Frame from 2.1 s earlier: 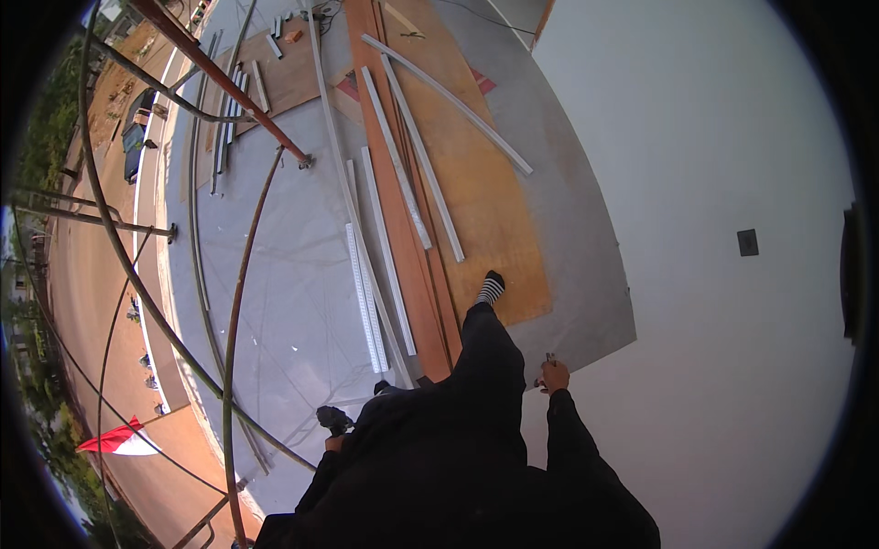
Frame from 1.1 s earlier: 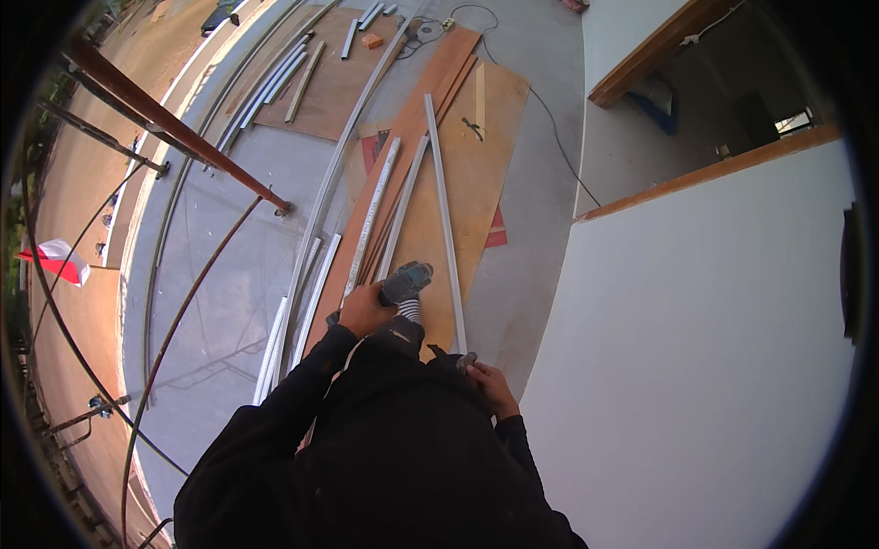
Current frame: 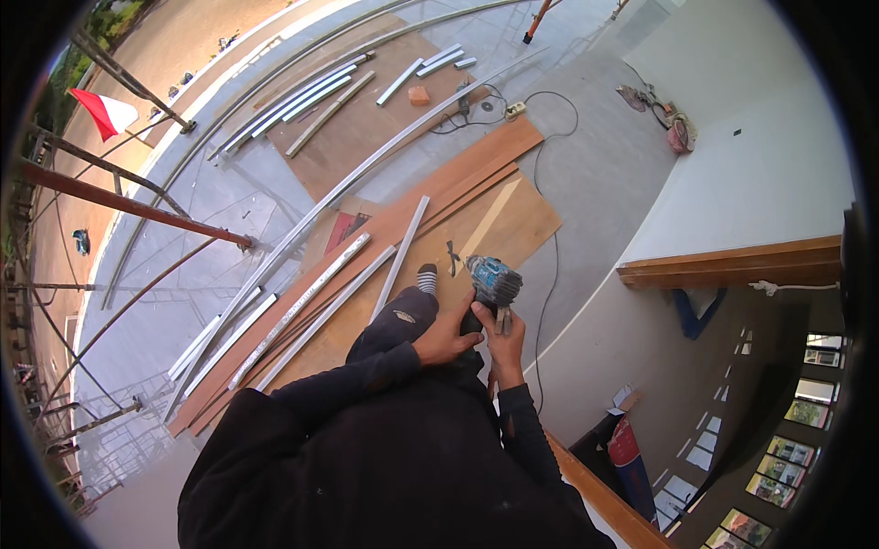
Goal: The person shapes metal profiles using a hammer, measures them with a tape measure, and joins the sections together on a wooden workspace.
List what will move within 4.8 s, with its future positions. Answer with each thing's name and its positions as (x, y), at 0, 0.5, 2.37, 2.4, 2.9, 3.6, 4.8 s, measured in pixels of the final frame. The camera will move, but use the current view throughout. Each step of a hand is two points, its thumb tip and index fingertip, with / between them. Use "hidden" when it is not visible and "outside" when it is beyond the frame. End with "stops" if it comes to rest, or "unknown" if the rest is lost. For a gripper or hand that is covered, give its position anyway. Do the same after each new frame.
blue and black cordless drill: (488, 291) (548, 173) (514, 101) (511, 106) (511, 146) hidden hidden
claw hammer with wooden handle: (500, 336) (569, 220) (519, 101) (515, 106) (517, 149) hidden hidden
medium-length silver metal profile: (401, 257) (401, 257) (401, 257) (401, 257) (386, 232) (367, 200) (353, 133)
left hand: (481, 336)/(475, 286) (547, 208)/(540, 175) unknown
right hand: (478, 303)/(483, 302) (547, 177)/(547, 180) (514, 103)/(522, 99) (511, 108)/(519, 104) (517, 151)/(521, 146) (503, 138)/(506, 133) (438, 102)/(439, 97)

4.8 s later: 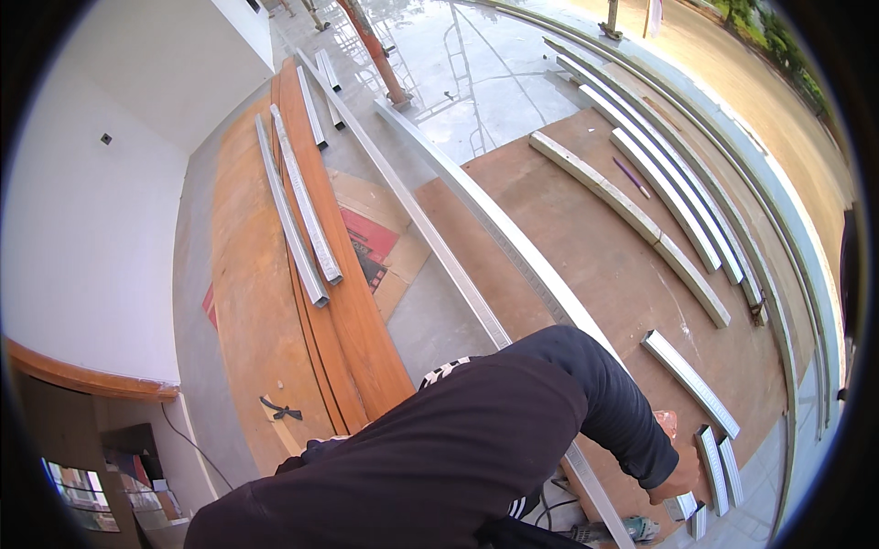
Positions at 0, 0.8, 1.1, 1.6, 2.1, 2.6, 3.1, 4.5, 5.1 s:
claw hammer with wooden handle: hidden hidden hidden outside outside (605, 519) (612, 507) (642, 465) (647, 475)
medium-length silver metal profile: (529, 257) (540, 244) (592, 307) (606, 337) (626, 342) (629, 353) (627, 350) (613, 335) (611, 335)
very long silver metal profile: (483, 316) (483, 316) (483, 316) (483, 316) (483, 316) (483, 316) (506, 454) stops
left hand: (653, 494)/(669, 478) (620, 378)/(628, 375) (592, 362)/(609, 350) (576, 375)/(588, 358) (603, 377)/(611, 352) (608, 386)/(621, 367) (608, 385)/(620, 367) (605, 384)/(611, 365) (603, 383)/(610, 363)
right hand: (620, 477)/(632, 479) (592, 515)/(602, 520) outside outside outside (594, 513)/(587, 516) (600, 508)/(594, 519) (633, 464)/(627, 469) (641, 462)/(639, 464)

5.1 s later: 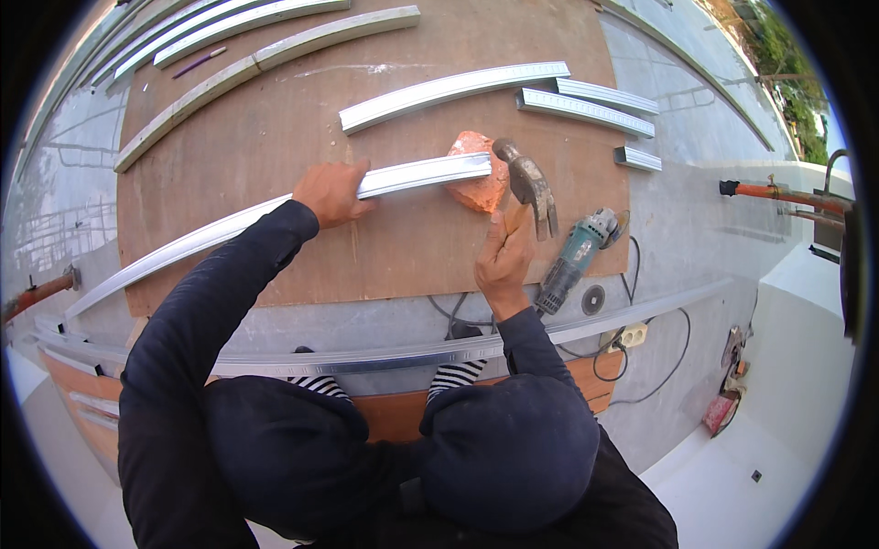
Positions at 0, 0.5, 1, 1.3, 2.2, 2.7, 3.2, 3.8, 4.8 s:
claw hammer with wooden handle: (519, 213) (484, 203) (481, 193) (503, 196) (509, 199) (505, 199) (548, 205) (525, 198) (544, 210)
medium-length silver metal profile: (264, 213) (260, 213) (255, 209) (264, 209) (261, 208) (265, 211) (279, 184) (288, 205) (293, 206)
left hand: (372, 202)/(356, 182) (377, 198)/(359, 178) (377, 195)/(359, 176) (377, 195)/(360, 175) (375, 196)/(355, 178) (381, 195)/(361, 175) (405, 172)/(382, 147) (411, 195)/(391, 176) (410, 194)/(392, 176)
right hand: (493, 214)/(497, 212) (471, 215)/(478, 214) (470, 213)/(477, 213) (493, 205)/(498, 209) (475, 207)/(483, 207) (494, 206)/(496, 213) (530, 214)/(523, 232) (523, 212)/(526, 213) (504, 213)/(506, 226)

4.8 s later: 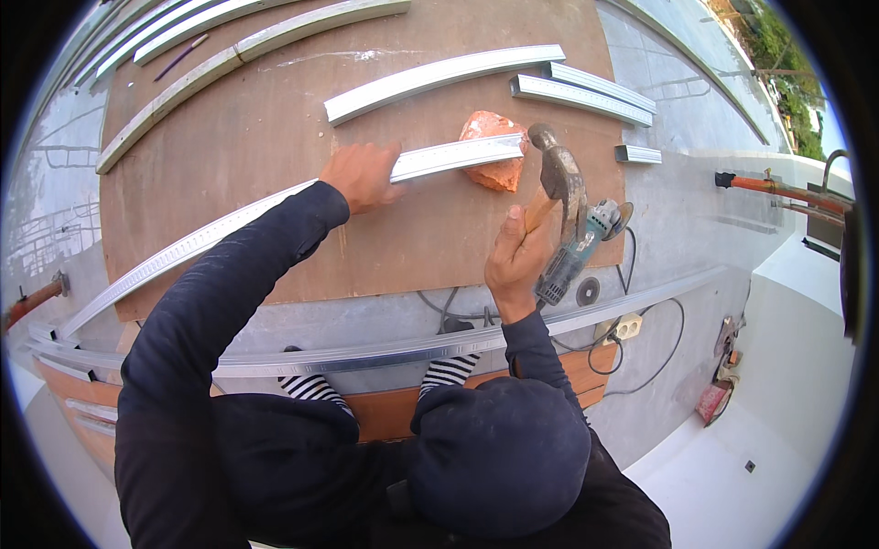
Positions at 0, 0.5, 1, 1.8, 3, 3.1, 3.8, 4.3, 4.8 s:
claw hammer with wooden handle: (543, 203) (511, 187) (529, 187) (550, 194) (561, 204) (518, 180) (507, 198) (564, 191) (543, 181)
left hand: (401, 186)/(382, 167) (405, 182)/(388, 160) (404, 181)/(385, 161) (420, 181)/(395, 155) (414, 183)/(399, 165) stops
right hand: (500, 206)/(502, 220) (502, 201)/(503, 210) (521, 197)/(519, 209) (531, 203)/(524, 218) (521, 198)/(521, 210) (505, 192)/(510, 203) (498, 208)/(501, 217) (531, 195)/(530, 203) (520, 193)/(522, 203)

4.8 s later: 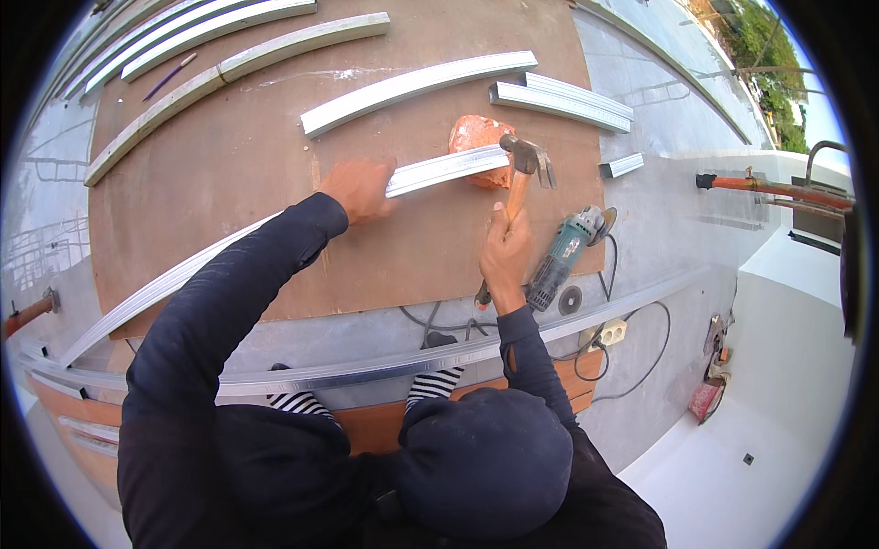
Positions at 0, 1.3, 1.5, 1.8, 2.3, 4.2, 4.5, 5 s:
claw hammer with wooden handle: (518, 192) (535, 207) (538, 200) (513, 189) (517, 184) (540, 187) (519, 184) (542, 200)
left hand: (393, 196)/(378, 177) (414, 186)/(381, 169) (415, 183)/(397, 154) (410, 189)/(395, 169) (414, 181)/(399, 163) (403, 185)/(388, 167) (412, 189)/(395, 169) (426, 181)/(388, 167)
right hand: (496, 205)/(498, 215) (515, 214)/(512, 232) (522, 210)/(514, 227) (510, 203)/(511, 215) (509, 196)/(510, 208) (518, 192)/(515, 205) (511, 196)/(509, 211) (526, 207)/(521, 222)

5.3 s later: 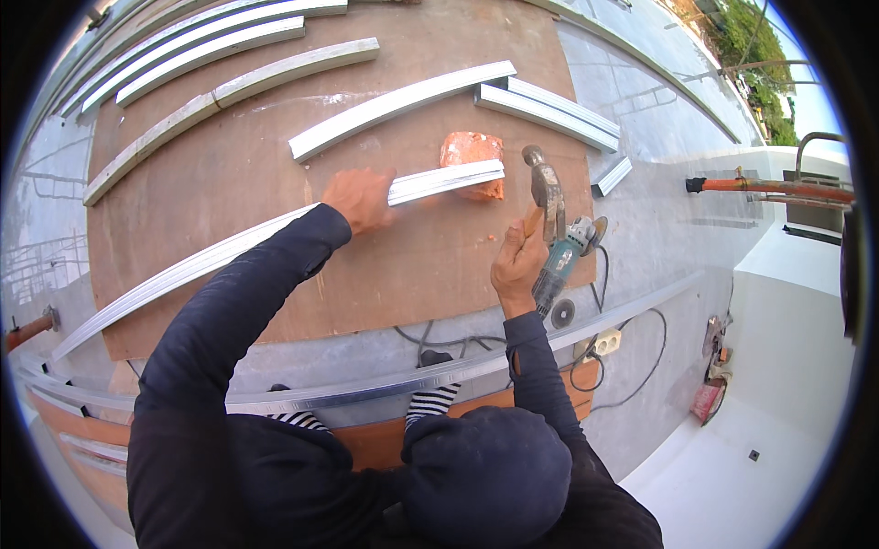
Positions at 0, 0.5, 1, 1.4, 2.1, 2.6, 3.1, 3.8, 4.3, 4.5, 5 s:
claw hammer with wooden handle: (537, 217) (493, 209) (502, 216) (515, 205) (501, 219) (538, 221) (498, 217) (505, 211) (512, 218) (524, 244) (515, 214)
medium-length silver metal profile: (265, 231) (265, 234) (262, 226) (266, 227) (270, 224) (270, 213) (269, 223) (278, 214) (271, 215) stops
left hand: (405, 209)/(383, 190) (401, 203)/(385, 186) (400, 203)/(385, 186) (404, 201)/(388, 185) (399, 201)/(383, 186) (421, 192)/(389, 187) (409, 206)/(391, 187) (401, 202)/(386, 184) (405, 202)/(388, 182) (415, 196)/(395, 171) (411, 171)/(385, 181)
right hand: (511, 220)/(509, 224) (485, 220)/(490, 232) (483, 223)/(488, 234) (507, 210)/(509, 224) (480, 225)/(483, 235) (522, 229)/(513, 245) (489, 227)/(493, 225) (490, 219)/(491, 235) (498, 225)/(494, 241) (510, 247)/(501, 266) (498, 220)/(499, 228)

